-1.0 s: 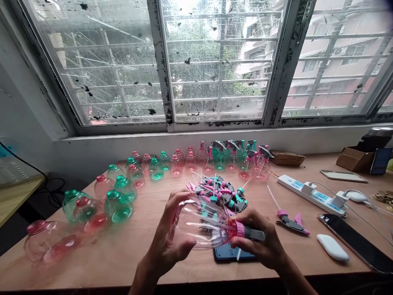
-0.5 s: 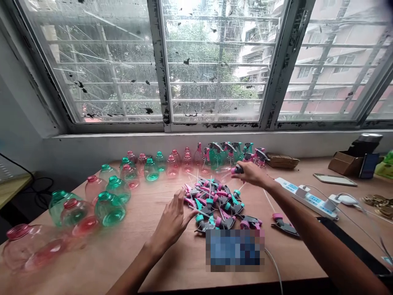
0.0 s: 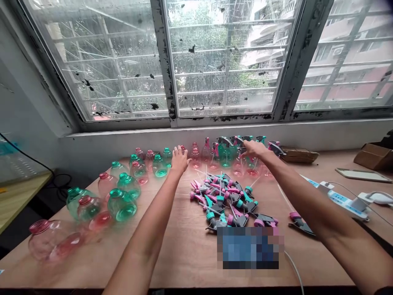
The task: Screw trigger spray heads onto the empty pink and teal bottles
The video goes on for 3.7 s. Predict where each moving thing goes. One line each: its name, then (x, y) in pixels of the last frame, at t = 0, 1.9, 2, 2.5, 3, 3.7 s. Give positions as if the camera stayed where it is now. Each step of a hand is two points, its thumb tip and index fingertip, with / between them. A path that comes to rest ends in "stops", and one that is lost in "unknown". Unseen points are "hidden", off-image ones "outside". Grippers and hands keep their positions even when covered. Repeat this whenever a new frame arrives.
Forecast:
clear pink bottle: (180, 161) (197, 224) (206, 233) hidden hidden hidden
pink and grey trigger spray head: (302, 224) hidden (338, 248) (284, 246) (308, 264) (339, 275)
left hand: (190, 158)/(187, 152) (185, 221)/(191, 193) (194, 227)/(193, 193) (201, 234)/(171, 190) (228, 263)/(174, 206) (211, 287)/(186, 274)

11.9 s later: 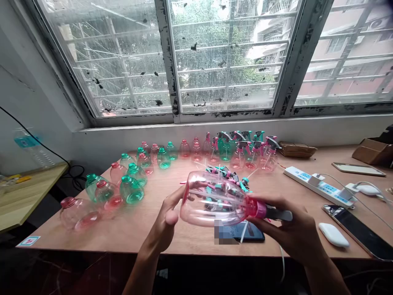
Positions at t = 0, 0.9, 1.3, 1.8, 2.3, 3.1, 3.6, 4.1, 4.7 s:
clear pink bottle: (214, 200) (208, 193) (208, 191) (205, 188) (206, 190) (194, 204) (174, 205) (165, 219) (202, 197)
pink and grey trigger spray head: (272, 212) (257, 200) (253, 201) (253, 200) (253, 198) (229, 212) (231, 210) (233, 211) (246, 204)
left hand: (167, 215)/(202, 183) (207, 212)/(188, 168) (208, 209)/(190, 165) (198, 201)/(188, 169) (201, 204)/(185, 170) (213, 230)/(186, 186) (193, 230)/(164, 209) (193, 231)/(151, 216) (205, 217)/(184, 184)
right hand: (246, 214)/(246, 201) (235, 204)/(235, 194) (233, 206)/(233, 195) (232, 203)/(232, 195) (232, 200)/(233, 192) (210, 216)/(210, 205) (216, 216)/(214, 203) (217, 218)/(216, 205) (228, 209)/(230, 196)

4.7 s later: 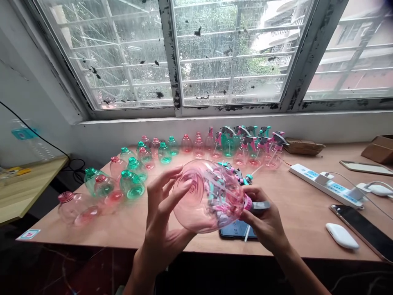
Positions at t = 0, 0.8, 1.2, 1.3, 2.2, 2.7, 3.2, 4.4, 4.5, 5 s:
clear pink bottle: (208, 197) (212, 198) (212, 200) (208, 196) (208, 190) (211, 186) (218, 183) (215, 180) stops
pink and grey trigger spray head: (255, 205) (266, 211) (262, 212) (261, 214) (264, 212) (262, 204) (263, 206) (261, 202) (256, 202) (253, 200)
left hand: (211, 218)/(190, 183) (226, 248)/(193, 183) (205, 218)/(195, 192) (216, 236)/(192, 187) (212, 223)/(190, 174) (209, 211)/(197, 179) (203, 197)/(198, 176) (205, 195)/(198, 169) (204, 191)/(196, 169) (202, 185)/(193, 177)
right hand: (235, 209)/(237, 195) (243, 217)/(243, 200) (238, 216)/(239, 201) (236, 215)/(241, 201) (237, 214)/(243, 198) (244, 205)/(242, 197) (247, 194)/(243, 203) (239, 201)/(241, 191) (240, 199)/(241, 188) (243, 195)/(239, 189)

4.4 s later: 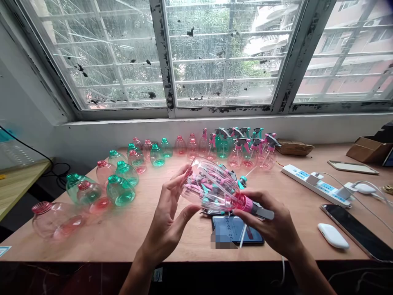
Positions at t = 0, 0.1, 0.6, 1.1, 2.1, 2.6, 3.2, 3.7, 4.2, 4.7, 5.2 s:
clear pink bottle: (209, 186) (208, 184) (206, 185) (205, 184) (201, 193) (205, 199) (212, 197) (202, 203) (204, 204) (204, 209) (202, 210)
pink and grey trigger spray head: (256, 209) (252, 208) (248, 207) (252, 209) (250, 211) (258, 212) (266, 209) (255, 216) (260, 215) (256, 227) (258, 220)
left hand: (197, 203)/(190, 175) (197, 199)/(189, 175) (195, 192)/(186, 183) (194, 195)/(185, 185) (196, 204)/(179, 175) (201, 222)/(186, 173) (204, 221)/(188, 170) (199, 226)/(184, 171) (205, 237)/(187, 171) (185, 210)/(187, 174) (190, 213)/(184, 171)
right hand: (234, 208)/(236, 197) (234, 205)/(236, 194) (238, 201)/(234, 195) (231, 208)/(235, 195) (231, 213)/(233, 200) (234, 218)/(235, 202) (242, 214)/(242, 201) (233, 219)/(233, 206) (236, 220)/(235, 209) (233, 229)/(233, 213) (233, 226)/(234, 209)

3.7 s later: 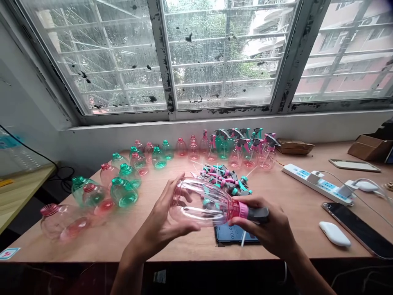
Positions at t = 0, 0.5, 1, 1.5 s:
pink and grey trigger spray head: (253, 213) (257, 212) (254, 224) (256, 217)
left hand: (199, 224)/(184, 172) (205, 234)/(187, 172) (185, 208)/(187, 174) (190, 211)/(184, 172)
right hand: (232, 216)/(232, 204) (235, 218)/(234, 207) (233, 227)/(232, 211) (232, 224)/(233, 208)

